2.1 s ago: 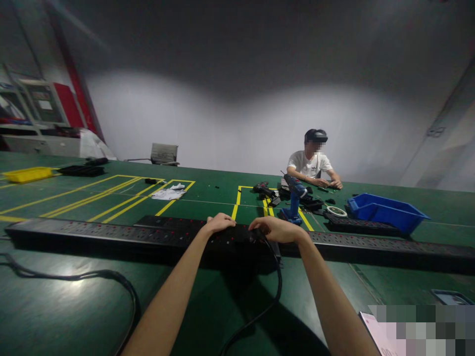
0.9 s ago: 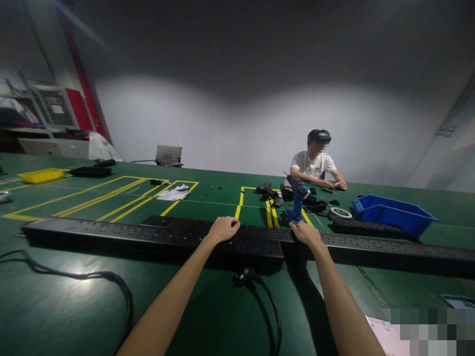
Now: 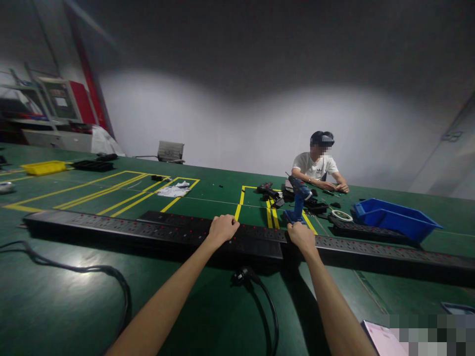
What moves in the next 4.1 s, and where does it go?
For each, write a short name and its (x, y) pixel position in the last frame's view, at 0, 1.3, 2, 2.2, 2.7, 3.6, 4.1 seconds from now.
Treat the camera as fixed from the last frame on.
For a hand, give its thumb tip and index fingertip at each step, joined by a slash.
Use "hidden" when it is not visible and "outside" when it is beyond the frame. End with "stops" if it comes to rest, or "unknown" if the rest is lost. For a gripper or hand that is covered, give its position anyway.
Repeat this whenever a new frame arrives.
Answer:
black power plug with cord: (241, 276) (241, 276) (248, 274) (248, 275) (240, 222) stops
left hand: (238, 221)/(235, 226) (231, 219)/(232, 220) (250, 286)/(256, 272) (249, 283)/(256, 274) (240, 229)/(249, 222) stops

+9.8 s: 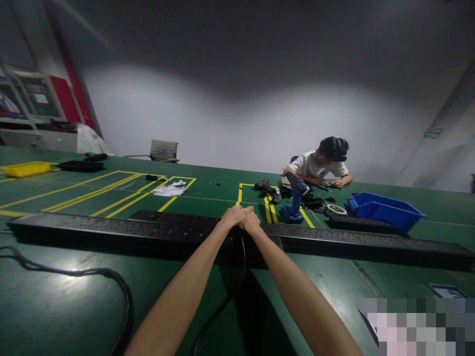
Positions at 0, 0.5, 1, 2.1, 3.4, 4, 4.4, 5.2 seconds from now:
right hand: (240, 220)/(244, 214) (240, 221)/(244, 214) (241, 214)/(243, 214) (254, 222)/(251, 223) (251, 220)/(252, 224) (251, 220)/(252, 224) (251, 220)/(252, 224) (246, 230)/(240, 218)

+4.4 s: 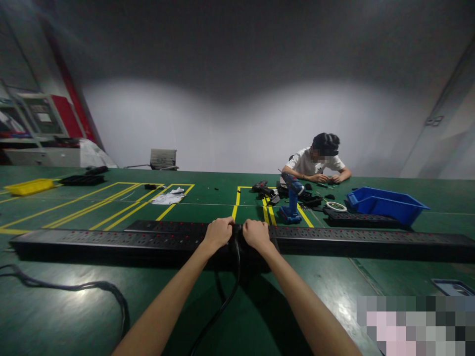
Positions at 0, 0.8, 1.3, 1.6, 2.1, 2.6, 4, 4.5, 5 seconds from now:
right hand: (246, 223)/(248, 227) (240, 234)/(234, 222) (239, 237)/(234, 222) unknown

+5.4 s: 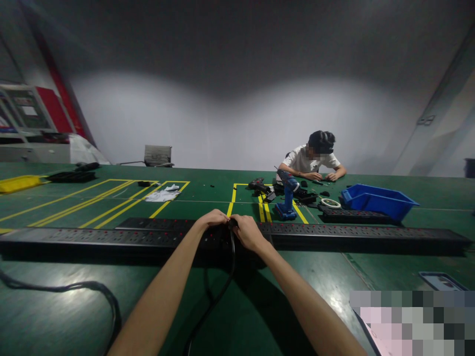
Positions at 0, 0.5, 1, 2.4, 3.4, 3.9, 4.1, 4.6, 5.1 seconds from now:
black power plug with cord: (232, 223) (232, 225) (231, 225) (237, 248) (227, 267) stops
right hand: (235, 226)/(230, 220) (233, 229)/(229, 218) (234, 228)/(228, 221) (249, 249)/(228, 249) (272, 208)/(273, 210) (284, 216)/(290, 223) (285, 215)/(291, 221) (280, 214)/(286, 221) (274, 215)/(280, 221)

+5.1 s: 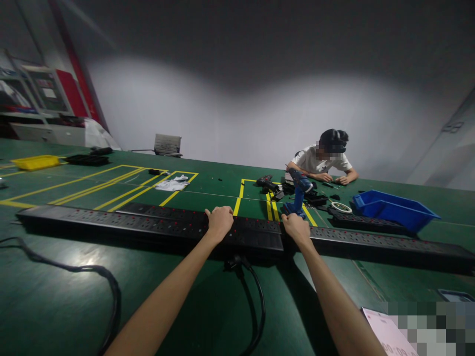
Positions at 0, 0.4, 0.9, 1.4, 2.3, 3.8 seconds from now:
black power plug with cord: (235, 263) (235, 263) (235, 263) (238, 264) (242, 231) (235, 218)
left hand: (230, 213)/(234, 213) (229, 214)/(235, 215) (228, 212)/(234, 212) (243, 265)/(250, 251) (246, 229)/(249, 223) (239, 221)/(242, 212)

